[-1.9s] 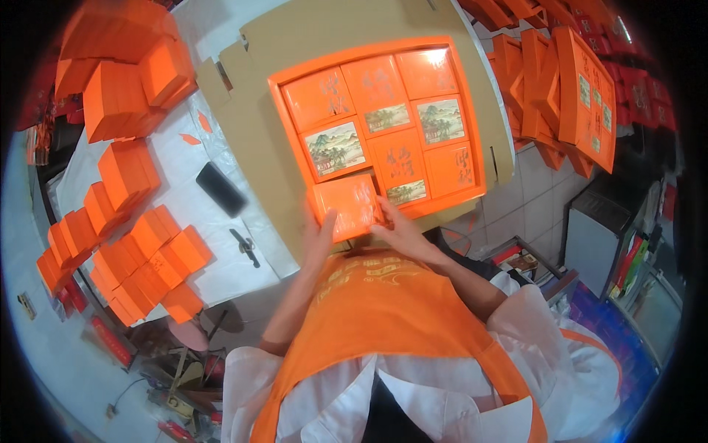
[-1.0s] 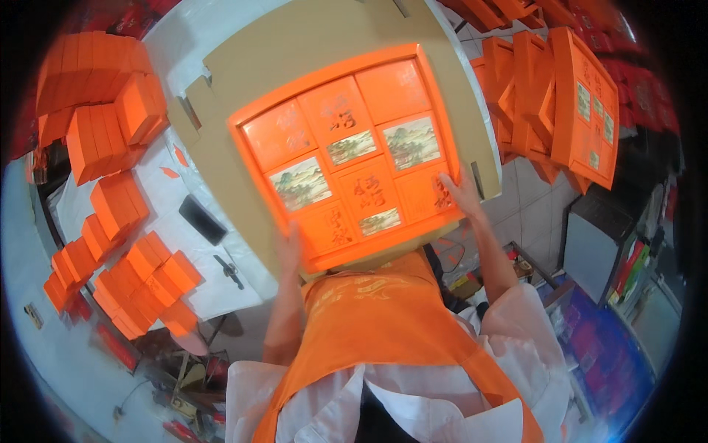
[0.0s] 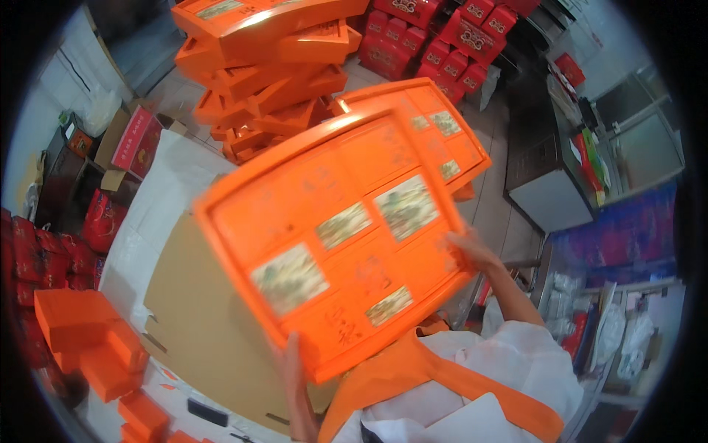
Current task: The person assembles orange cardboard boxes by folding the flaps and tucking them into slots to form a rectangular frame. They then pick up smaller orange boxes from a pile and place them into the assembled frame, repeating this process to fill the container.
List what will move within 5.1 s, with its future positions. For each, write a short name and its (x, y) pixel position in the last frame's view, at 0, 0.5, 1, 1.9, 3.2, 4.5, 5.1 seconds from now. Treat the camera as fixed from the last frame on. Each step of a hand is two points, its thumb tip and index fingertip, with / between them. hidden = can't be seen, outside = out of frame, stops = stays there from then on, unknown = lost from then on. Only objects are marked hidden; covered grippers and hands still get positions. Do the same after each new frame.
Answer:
orange tray filled with gift boxes: (337, 235) (422, 136) (418, 143) (432, 141) stops
small orange box with calligraphy: (334, 327) (395, 163) (377, 163) hidden hidden hidden hidden
orange and brown foldable cardboard tray: (216, 310) (216, 310) (216, 310) (244, 341) (262, 356) (283, 366) (279, 356)
left hand: (290, 334)/(265, 322) (378, 139)/(361, 126) (351, 205)/(345, 204) (262, 406)/(256, 413) (280, 395)/(264, 399) (318, 418)/(305, 405) (322, 401)/(307, 397)
right hand: (448, 234)/(446, 223) (494, 167)/(490, 160) (483, 167)/(477, 165) (333, 227)/(330, 222) (344, 275)/(334, 257) (366, 283)/(350, 282) (387, 292)/(366, 292)

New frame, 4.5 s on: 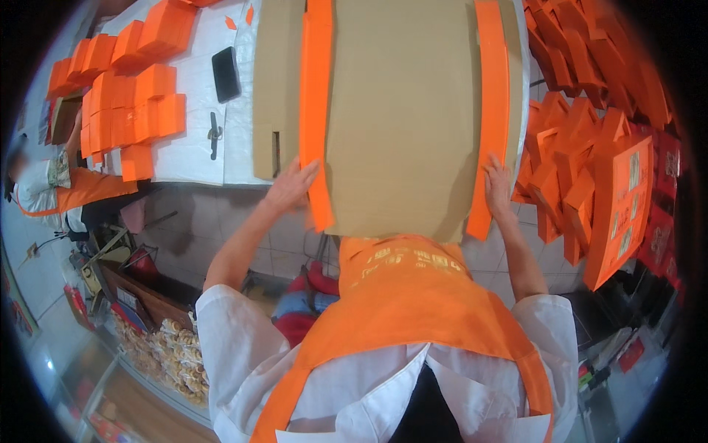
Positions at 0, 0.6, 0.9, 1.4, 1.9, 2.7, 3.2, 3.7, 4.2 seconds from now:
orange and brown foldable cardboard tray: (400, 111) (420, 101) (409, 95) (384, 95) (391, 94) (391, 108) (391, 104) (393, 96) (390, 89)
left hand: (303, 190)/(316, 167) (329, 184)/(328, 164) (333, 183)/(341, 164) (341, 185)/(356, 169) (339, 187)/(349, 181) (305, 198)/(321, 192) (298, 206)/(316, 191) (314, 177)/(303, 155) (350, 189)/(358, 167)
right hand: (491, 176)/(487, 158) (491, 202)/(487, 180) (471, 193)/(468, 178) (468, 195)/(451, 181) (463, 199)/(454, 183) (450, 209)/(444, 195) (446, 215)/(444, 196) (460, 208)/(453, 198) (452, 182)/(452, 156)

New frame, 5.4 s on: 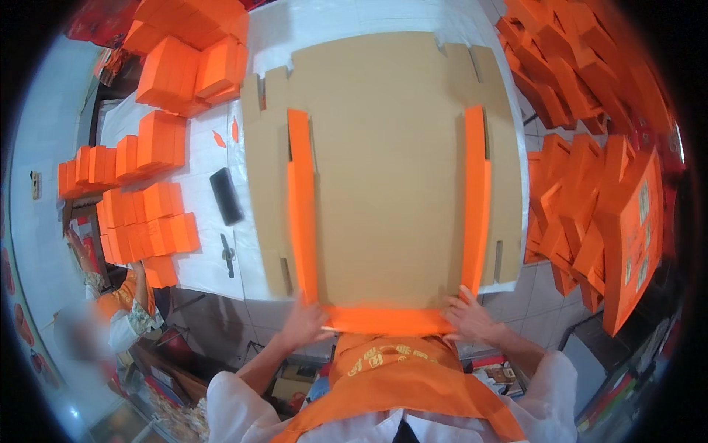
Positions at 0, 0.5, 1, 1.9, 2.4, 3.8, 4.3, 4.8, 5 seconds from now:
orange and brown foldable cardboard tray: (389, 216) (384, 235) (382, 247) (381, 247) (382, 255) (394, 237) (369, 204) (363, 206) (363, 206)
left hand: (330, 330)/(324, 313) (318, 168)/(314, 158) (309, 175)/(296, 170) (277, 184)/(288, 188) (325, 205)/(330, 175) (319, 290)/(309, 278) (274, 270)/(262, 256) (122, 250)/(116, 254) (126, 257)/(133, 258)
right hand: (450, 333)/(445, 315) (461, 157)/(463, 150) (461, 153)/(470, 144) (498, 157)/(481, 169) (442, 197)/(424, 168) (466, 266)/(472, 250) (453, 214)/(462, 198) (169, 197)/(176, 187) (121, 186)/(133, 176)

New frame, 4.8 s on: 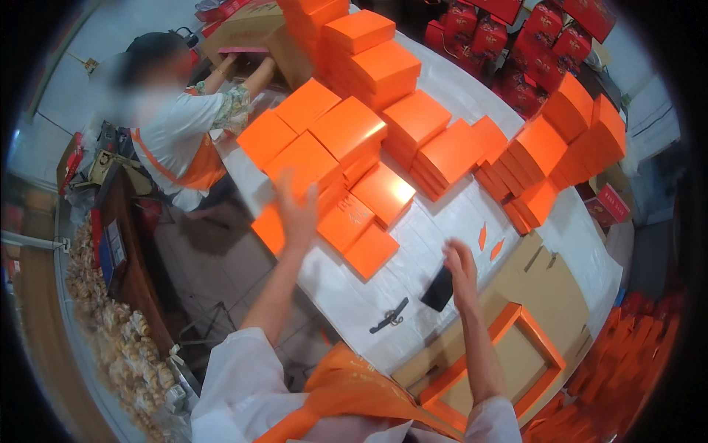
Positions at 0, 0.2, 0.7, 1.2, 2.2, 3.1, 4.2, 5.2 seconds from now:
orange and brown foldable cardboard tray: (492, 371) (492, 371) (492, 371) (492, 371) (492, 371) (492, 371) (492, 371) (481, 387)
small orange box with calligraphy: (348, 127) (348, 127) (359, 157) (471, 260) (518, 384) (526, 392) (539, 373) (523, 396)
small orange box with calligraphy: (303, 166) (303, 166) (305, 192) (403, 284) (475, 370) (498, 414) (487, 414) (465, 431)
small orange box with calligraphy: hidden (319, 199) (315, 223) (381, 297) (457, 383) (424, 325) (398, 328) (406, 324)
small orange box with calligraphy: (361, 159) (361, 159) (369, 186) (444, 267) (480, 256) stops
left hand: (313, 187)/(289, 170) (282, 178)/(273, 178) (295, 212)/(283, 203) (385, 298)/(380, 267) (464, 384)/(463, 357) (411, 334)/(414, 321) (388, 327)/(396, 317) (394, 326)/(397, 316)
right hand: (451, 252)/(450, 241) (395, 135)/(400, 138) (382, 162)/(392, 155) (488, 278)/(491, 269) (522, 397)/(519, 393) (490, 428)/(507, 422) (520, 384)/(534, 375) (463, 413)/(467, 405)

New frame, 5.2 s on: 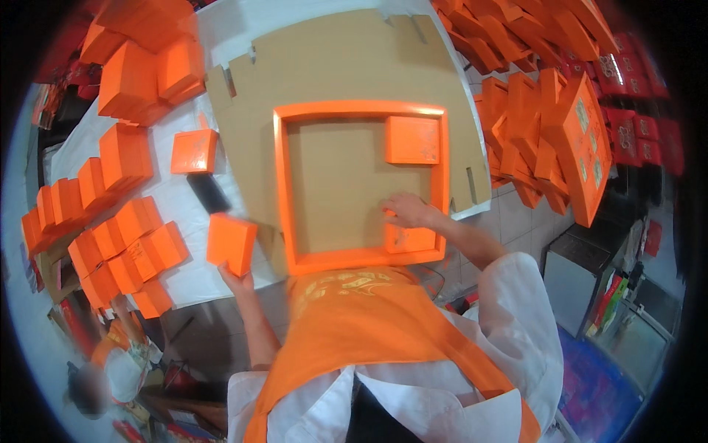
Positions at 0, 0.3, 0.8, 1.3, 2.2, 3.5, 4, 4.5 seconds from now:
small orange box with calligraphy: (231, 244) (273, 212) (328, 164) (336, 151) (311, 143) stops
small orange box with calligraphy: (194, 152) (194, 152) (194, 152) (194, 152) (194, 152) (316, 236) stops
left hand: (224, 257)/(225, 246) (249, 223)/(243, 203) (281, 198)/(280, 190) (298, 228)/(281, 211) (217, 165)/(187, 141) (370, 224)/(362, 208) (398, 227)/(382, 208) (394, 238)/(384, 236)
right hand: (384, 221)/(384, 207) (349, 203)/(345, 178) (361, 167)/(343, 182) (349, 168)/(365, 143) (367, 221)/(375, 198) (425, 219)/(430, 208) (416, 231)/(432, 210) (401, 225)/(406, 203)

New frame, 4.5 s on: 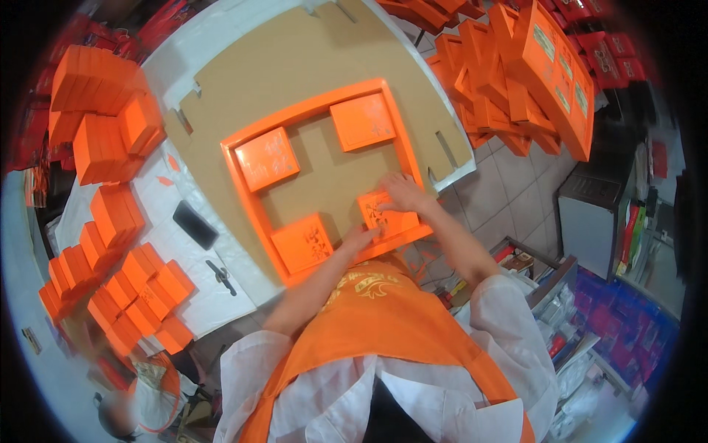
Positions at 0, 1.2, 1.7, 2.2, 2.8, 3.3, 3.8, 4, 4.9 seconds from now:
small orange box with landscape picture: hidden hidden hidden (51, 304) (51, 304) (51, 300) (49, 304) (68, 294) (373, 151)
small orange box with landscape picture: hidden hidden hidden hidden (56, 324) (55, 312) (59, 330) (75, 333) (242, 266)
left hand: (379, 224)/(369, 224) (390, 206)/(390, 190) (376, 208)/(356, 190) (353, 220)/(343, 195) (77, 298)/(79, 295) (59, 303)/(57, 328) (66, 312)/(61, 344) (90, 313)/(72, 340) (271, 285)/(207, 278)
right hand: (382, 208)/(382, 185) (421, 201)/(425, 189) (406, 175)/(408, 163) (411, 164)/(419, 150) (104, 225)/(104, 207) (55, 278)/(52, 265) (48, 288)/(46, 269) (56, 294)/(60, 266) (398, 152)/(394, 158)

